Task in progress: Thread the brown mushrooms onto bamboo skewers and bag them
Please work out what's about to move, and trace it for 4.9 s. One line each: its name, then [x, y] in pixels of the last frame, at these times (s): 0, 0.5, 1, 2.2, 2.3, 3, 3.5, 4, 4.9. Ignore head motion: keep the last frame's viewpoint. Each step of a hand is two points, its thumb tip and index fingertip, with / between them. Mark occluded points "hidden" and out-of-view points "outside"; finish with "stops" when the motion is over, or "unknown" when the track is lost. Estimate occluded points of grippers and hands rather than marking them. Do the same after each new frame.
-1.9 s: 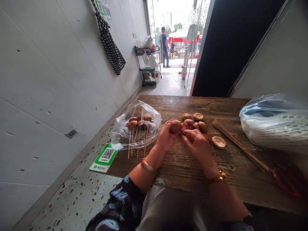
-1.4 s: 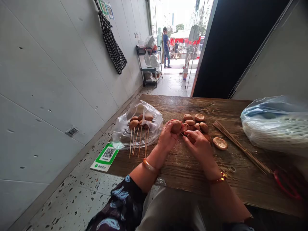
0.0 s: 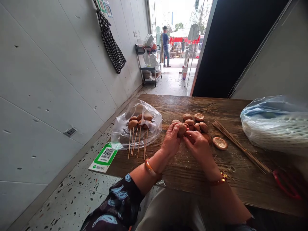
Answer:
brown mushroom cap: [180, 129] [178, 127] [171, 126] [172, 128] stops
bamboo skewer with a mushroom on it: [190, 139] [187, 138] [182, 143] [180, 145] [180, 145] [181, 146] [179, 144] stops
left hand: [180, 125]/[181, 124] [176, 122]/[177, 120] [169, 120]/[173, 122] [174, 122]/[173, 122] [175, 123]/[174, 123] [177, 124]/[177, 124] [172, 121]/[173, 121] [175, 122]/[176, 123] [171, 120]/[176, 123]
right hand: [184, 137]/[183, 134] [187, 136]/[186, 129] [186, 151]/[186, 155] [181, 153]/[184, 159] [182, 152]/[184, 158] [180, 150]/[182, 156] [181, 151]/[179, 155] [183, 150]/[180, 152] [181, 153]/[182, 159]

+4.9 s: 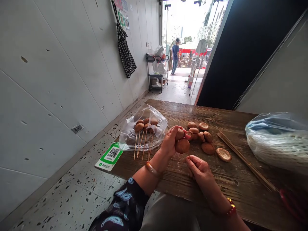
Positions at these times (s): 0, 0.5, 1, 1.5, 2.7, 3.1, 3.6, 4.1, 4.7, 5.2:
left hand: [178, 126]/[182, 129] [184, 130]/[186, 131] [179, 128]/[185, 129] [196, 139]/[194, 137] [180, 127]/[185, 131] [178, 127]/[183, 131] [178, 126]/[182, 130] [178, 126]/[182, 129] [177, 126]/[179, 123] [182, 128]/[182, 127]
right hand: [185, 159]/[185, 165] [186, 156]/[188, 166] [186, 156]/[187, 166] [186, 152]/[187, 160] [180, 148]/[180, 151] [181, 150]/[180, 154] [181, 152]/[178, 153] [181, 152]/[177, 153] [180, 152]/[181, 160] [180, 151]/[180, 157]

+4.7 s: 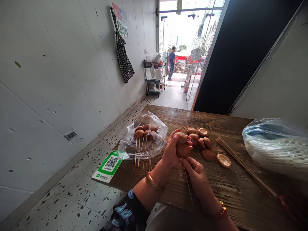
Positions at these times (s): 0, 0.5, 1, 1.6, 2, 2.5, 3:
brown mushroom cap: [180, 139] [181, 139] [180, 138] [180, 137] [178, 138] [179, 138] [173, 136]
bamboo skewer with a mushroom on it: [183, 155] [185, 155] [186, 154] [186, 154] [183, 156] [184, 155] [178, 151]
left hand: [179, 134]/[181, 130] [185, 136]/[184, 134] [182, 134]/[182, 134] [183, 134]/[180, 131] [182, 135]/[180, 133] [182, 135]/[180, 134] [168, 130]/[175, 129]
right hand: [183, 160]/[184, 168] [183, 160]/[183, 165] [183, 159]/[183, 165] [183, 161]/[182, 167] [185, 160]/[183, 166] [185, 161]/[184, 168] [181, 165]/[180, 174]

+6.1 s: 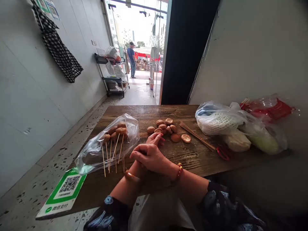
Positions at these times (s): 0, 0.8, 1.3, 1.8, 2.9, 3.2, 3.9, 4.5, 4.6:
bundle of bamboo skewers: [198, 137] [191, 132] [198, 125] [174, 130] [166, 138] [186, 131] [199, 131] stops
single bamboo skewer: hidden hidden hidden hidden hidden [166, 141] [170, 144] [168, 150] [167, 150]
left hand: [163, 134]/[162, 135] [162, 134]/[163, 136] [162, 135]/[163, 137] [162, 133]/[163, 135] [158, 132]/[157, 137] [148, 129]/[148, 134] [157, 132]/[156, 136] [161, 134]/[161, 137] [161, 134]/[161, 138]
right hand: [130, 154]/[132, 160] [195, 135]/[195, 133] [200, 130]/[201, 130] [177, 137]/[176, 144] [171, 146]/[174, 152] [189, 139]/[189, 142] [172, 146]/[169, 144] [168, 151]/[166, 153] [168, 151]/[166, 154]

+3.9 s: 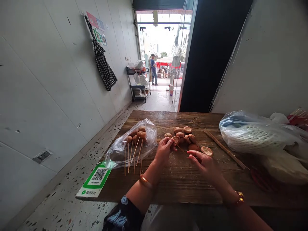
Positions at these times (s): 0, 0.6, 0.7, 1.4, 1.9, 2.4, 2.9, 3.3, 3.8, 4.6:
single bamboo skewer: [188, 154] [185, 160] [184, 159] [222, 154] [229, 152] [226, 153] [226, 151] [225, 151] [183, 147] [186, 142]
left hand: [175, 139]/[173, 142] [178, 142]/[178, 145] [179, 142]/[179, 145] [170, 136]/[170, 138] [174, 141]/[175, 140] [178, 145]/[178, 139] [173, 138]/[174, 138] [176, 137]/[176, 135] [172, 133]/[175, 134] [180, 138]/[178, 138]
right hand: [190, 156]/[187, 153] [185, 161]/[183, 163] [185, 161]/[183, 164] [219, 152]/[216, 149] [225, 151]/[222, 149] [222, 152]/[219, 149] [222, 150]/[219, 148] [220, 146]/[218, 144] [183, 147]/[182, 153] [187, 143]/[184, 145]

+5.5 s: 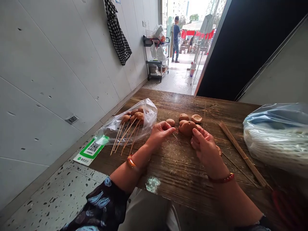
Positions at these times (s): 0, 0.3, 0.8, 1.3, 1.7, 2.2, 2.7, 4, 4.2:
single bamboo skewer: [203, 133] [198, 138] [194, 141] [185, 141] [177, 146] [179, 157] [180, 151] [183, 157] [183, 157]
brown mushroom cap: [188, 128] [184, 132] [182, 131] [164, 125] [161, 123] [165, 124] [165, 126] [169, 125] [169, 125]
left hand: [177, 129]/[171, 131] [174, 127]/[177, 120] [183, 138]/[186, 126] [163, 119]/[165, 118] [161, 118]/[162, 117] [171, 126]/[165, 119] [164, 120]/[168, 121] [167, 122]/[167, 120] [168, 123]/[167, 120]
right hand: [193, 130]/[193, 131] [188, 134]/[188, 132] [185, 134]/[181, 130] [182, 137]/[174, 138] [173, 145]/[168, 148] [171, 142]/[169, 142] [174, 144]/[169, 138] [176, 142]/[172, 134] [177, 142]/[173, 135]

